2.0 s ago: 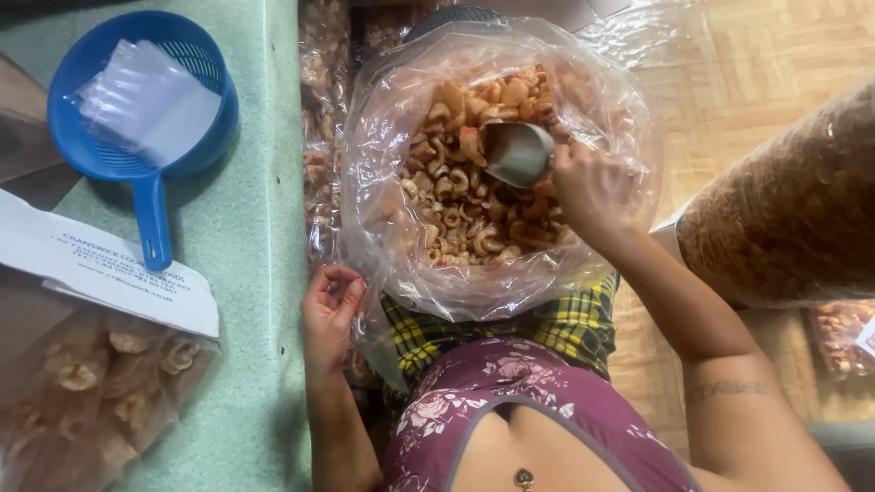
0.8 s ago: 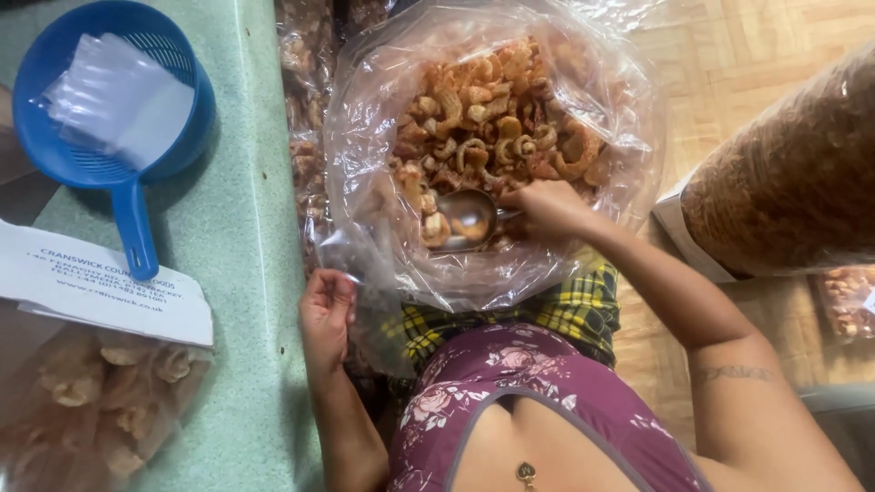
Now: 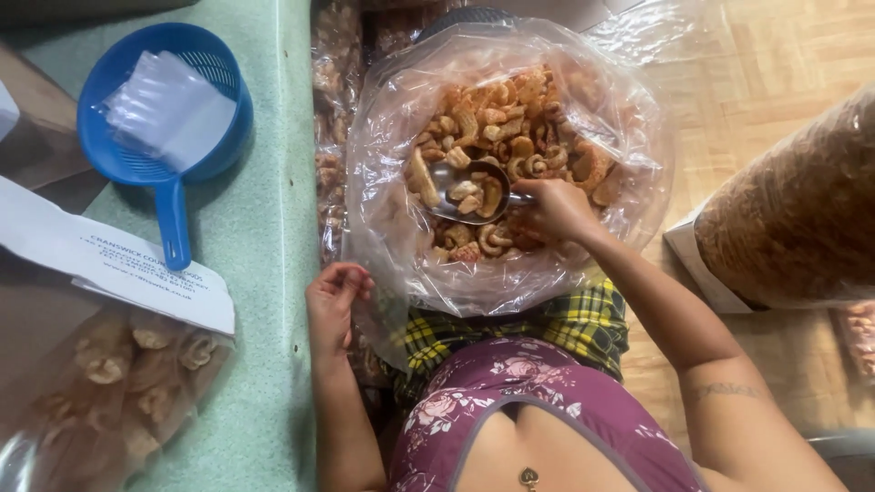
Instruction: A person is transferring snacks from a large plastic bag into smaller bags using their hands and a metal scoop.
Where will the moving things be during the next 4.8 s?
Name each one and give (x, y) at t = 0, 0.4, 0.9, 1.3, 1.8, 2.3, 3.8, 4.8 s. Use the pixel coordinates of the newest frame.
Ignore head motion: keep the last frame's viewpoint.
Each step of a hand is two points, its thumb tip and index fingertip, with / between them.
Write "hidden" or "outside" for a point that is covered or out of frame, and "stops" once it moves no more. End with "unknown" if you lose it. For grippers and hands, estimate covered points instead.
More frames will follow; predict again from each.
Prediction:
metal scoop: (476, 191) (506, 187) (580, 191) (592, 220) (585, 220) (593, 157) (544, 117) (598, 100)
small clear plastic bag: (381, 312) (393, 294) (456, 226) (477, 231) (477, 231) (485, 212) (535, 183) (507, 179)
left hand: (359, 269)/(363, 274) (365, 243)/(392, 247) (425, 214)/(447, 226) (479, 208)/(504, 238) (482, 195)/(506, 221) (472, 197)/(495, 201) (535, 196)/(535, 166) (512, 187)/(500, 141)
right hand: (515, 212)/(510, 196) (549, 212)/(543, 190) (635, 172)/(605, 166) (632, 192)/(597, 187) (635, 188)/(599, 182) (659, 134)/(638, 136) (567, 86)/(564, 60) (647, 64)/(661, 56)

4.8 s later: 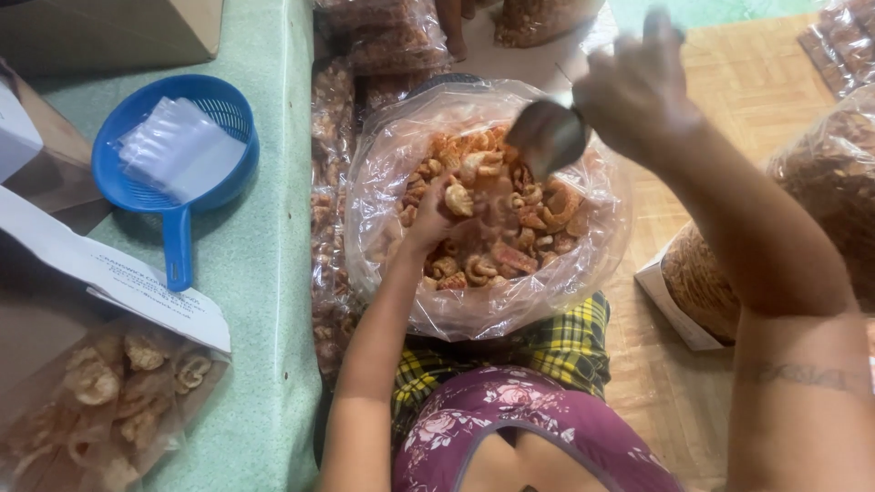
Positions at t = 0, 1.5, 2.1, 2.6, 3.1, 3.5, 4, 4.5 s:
metal scoop: (551, 135) (484, 237) stops
small clear plastic bag: (481, 205) (460, 195) (469, 197) (476, 195) (474, 205) (475, 203) (463, 213) (465, 199)
left hand: (486, 211)/(474, 173) (481, 204)/(462, 170) (480, 209)/(464, 179) (477, 213)/(460, 178) (483, 218)/(470, 181) (475, 206)/(472, 190) (463, 191)/(465, 191) (444, 176)/(426, 152)
right hand: (587, 109)/(598, 104) (476, 184)/(473, 177) (493, 206)/(498, 188) (496, 191)/(498, 184) (493, 182)/(485, 166) (492, 195)/(478, 185) (477, 198)/(474, 185) (486, 170)/(497, 167)

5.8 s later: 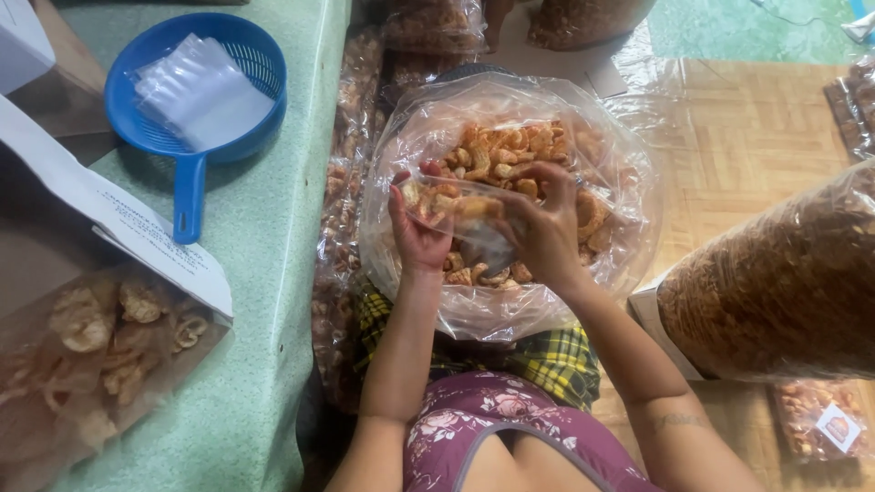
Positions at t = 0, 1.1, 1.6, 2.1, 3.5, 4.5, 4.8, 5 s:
small clear plastic bag: (454, 206) (459, 179) (404, 188) (397, 203) (465, 210) (471, 219) stops
left hand: (394, 189)/(406, 178) (444, 201)/(450, 172) (385, 208)/(391, 178) (388, 216)/(379, 187) (426, 226)/(426, 194) (417, 203)/(432, 198) stops
right hand: (490, 219)/(495, 198) (481, 133)/(494, 144) (488, 125)/(485, 126) (431, 200)/(427, 181) (507, 188)/(507, 173) (523, 210)/(510, 205) (527, 212)/(504, 209) (528, 208)/(515, 207)

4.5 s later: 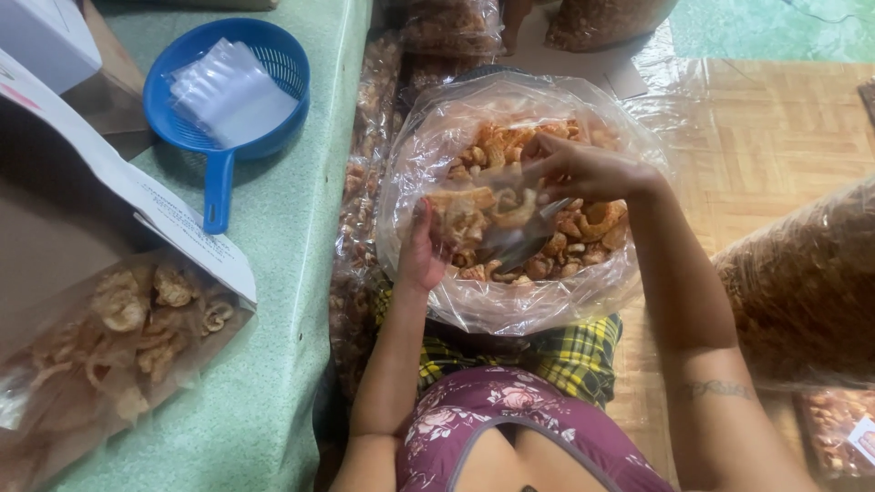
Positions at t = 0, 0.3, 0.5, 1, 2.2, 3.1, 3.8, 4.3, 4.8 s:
small clear plastic bag: (481, 212) (480, 213) (485, 209) (489, 211) (477, 218) (515, 173) (453, 200) (481, 183) (454, 177)
left hand: (429, 197)/(444, 192) (434, 199)/(437, 190) (434, 200)/(443, 189) (446, 210)/(445, 193) (428, 195)/(457, 191) (460, 202)/(465, 196) (474, 194)/(447, 178) (454, 208)/(455, 192) (388, 174)/(423, 172)
right hand: (532, 204)/(520, 199) (537, 206)/(514, 203) (537, 202)/(525, 201) (539, 204)/(538, 211) (509, 224)/(501, 218) (536, 151)/(510, 150) (462, 165)/(449, 173) (493, 128)/(472, 139) (502, 179)/(466, 167)

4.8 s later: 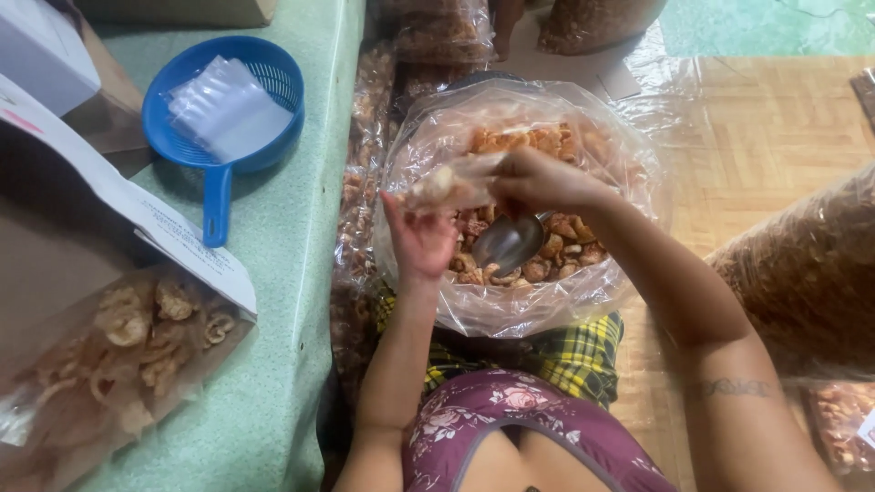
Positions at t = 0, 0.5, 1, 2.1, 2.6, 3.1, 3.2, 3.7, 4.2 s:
metal scoop: (510, 241) (510, 241) (510, 241) (510, 241) (510, 241) (515, 183) (532, 139) (540, 171) (540, 171)
small clear plastic bag: (448, 187) (451, 194) (461, 194) (397, 205) (381, 208) (377, 205) (375, 210) (390, 210) (387, 217)
left hand: (383, 186)/(418, 183) (395, 191)/(408, 187) (409, 201)/(415, 201) (384, 217)/(395, 196) (366, 228)/(375, 207) (358, 226)/(365, 214) (356, 229)/(364, 216) (368, 227)/(375, 215) (366, 228)/(377, 207)
right hand: (497, 187)/(461, 177) (499, 214)/(454, 193) (513, 192)/(480, 179) (521, 149)/(528, 156) (549, 136)/(560, 127) (571, 186)/(574, 176) (584, 165)/(594, 150) (523, 231)/(526, 229) (498, 250)/(502, 241)

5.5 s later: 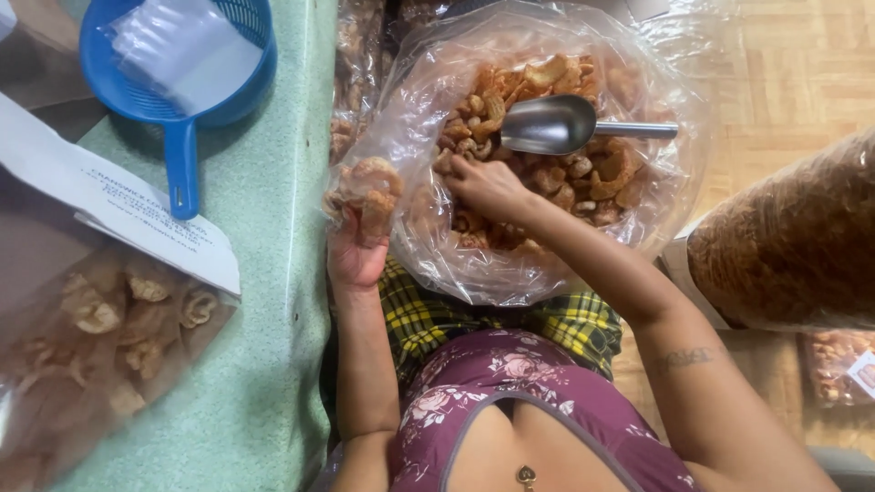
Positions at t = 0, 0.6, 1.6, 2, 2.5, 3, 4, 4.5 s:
small clear plastic bag: (369, 191) (393, 188) (405, 194) (396, 197) (410, 189) (453, 193) (452, 197) (459, 195)
left hand: (345, 208)/(351, 193) (361, 199)/(374, 185) (373, 208)/(381, 187) (367, 205)/(364, 194) (374, 204)/(381, 186) (420, 187)/(432, 200) (374, 181)/(406, 162) (430, 177)/(448, 179)
right hand: (456, 193)/(452, 186) (489, 172)/(493, 160) (543, 139)/(548, 134) (470, 196)/(474, 189) (495, 168)/(500, 157) (492, 177)/(492, 173) (525, 193)/(508, 192) (509, 161)/(475, 169)

